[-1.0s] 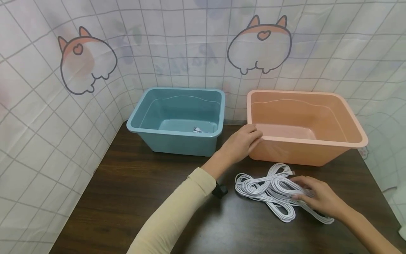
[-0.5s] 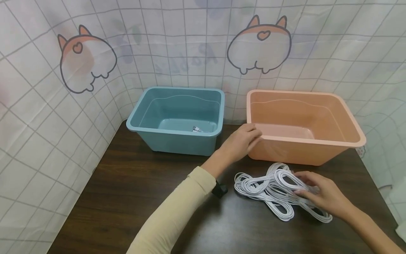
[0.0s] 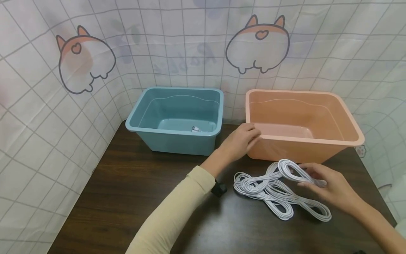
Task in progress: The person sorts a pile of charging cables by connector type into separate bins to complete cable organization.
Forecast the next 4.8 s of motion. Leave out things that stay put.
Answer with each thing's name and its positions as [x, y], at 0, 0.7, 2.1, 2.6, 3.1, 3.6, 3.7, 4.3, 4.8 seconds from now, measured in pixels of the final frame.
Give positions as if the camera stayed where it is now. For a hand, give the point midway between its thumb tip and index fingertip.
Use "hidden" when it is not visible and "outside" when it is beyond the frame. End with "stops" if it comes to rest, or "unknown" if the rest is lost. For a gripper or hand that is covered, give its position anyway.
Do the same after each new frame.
coiled white charging cable: [310, 179] [314, 164] [318, 120] [319, 112] [316, 105] [279, 131] stops
right hand: [294, 176] [300, 160] [304, 115] [304, 106] [302, 101] [302, 102] [301, 103] [301, 119] [290, 142]

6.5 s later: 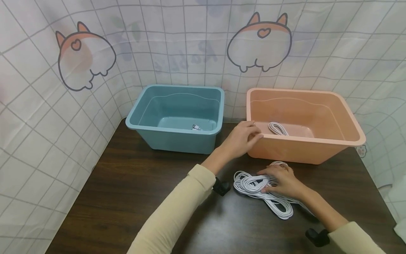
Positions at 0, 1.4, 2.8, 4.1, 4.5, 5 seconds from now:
coiled white charging cable: [267, 180] [279, 180] [303, 168] [321, 137] [324, 125] [324, 113]
right hand: [255, 180] [266, 178] [287, 166] [304, 134] [306, 122] [307, 111]

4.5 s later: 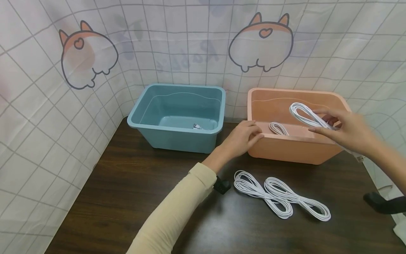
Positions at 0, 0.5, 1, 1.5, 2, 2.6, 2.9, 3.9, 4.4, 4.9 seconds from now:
coiled white charging cable: [325, 126] [325, 113] [323, 108] [322, 103] hidden hidden hidden hidden hidden hidden
right hand: [306, 122] [308, 111] [306, 105] [306, 101] [305, 103] [310, 122] [310, 135] [292, 181] [286, 191] [285, 193]

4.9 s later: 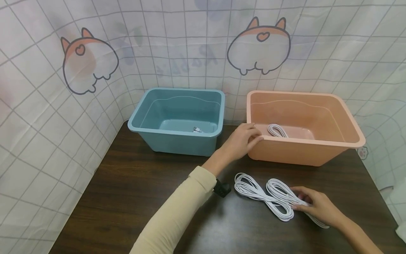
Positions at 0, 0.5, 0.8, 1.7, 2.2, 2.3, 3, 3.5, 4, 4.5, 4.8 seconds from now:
coiled white charging cable: [299, 202] [300, 201] [303, 196] [311, 180] [314, 170] [314, 169] [315, 147] [316, 133] [318, 122] [318, 114] [319, 109]
right hand: [285, 195] [287, 195] [291, 191] [300, 176] [303, 168] [304, 166] [303, 145] [304, 130] [306, 120] [306, 113] [307, 109]

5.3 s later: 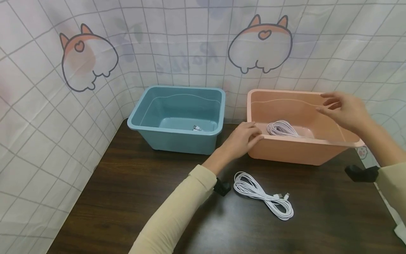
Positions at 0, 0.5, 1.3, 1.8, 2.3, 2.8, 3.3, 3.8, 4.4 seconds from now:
coiled white charging cable: [265, 196] [265, 196] [265, 196] [265, 196] [264, 196] [264, 195] [266, 196] [272, 193] [284, 187]
right hand: [313, 103] [314, 119] [296, 154] [271, 178] [259, 188] [255, 190] [257, 190] [265, 189] [275, 184]

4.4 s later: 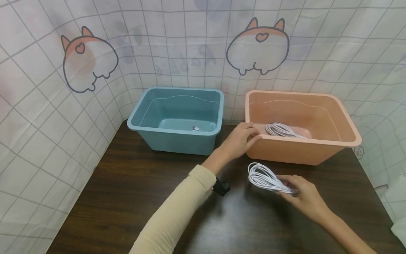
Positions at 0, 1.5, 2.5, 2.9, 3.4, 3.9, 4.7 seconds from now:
coiled white charging cable: [281, 186] [298, 165] [305, 136] [307, 126] [309, 116] [309, 107] [287, 132]
right hand: [273, 183] [287, 162] [297, 136] [300, 127] [300, 116] [300, 108] [298, 109]

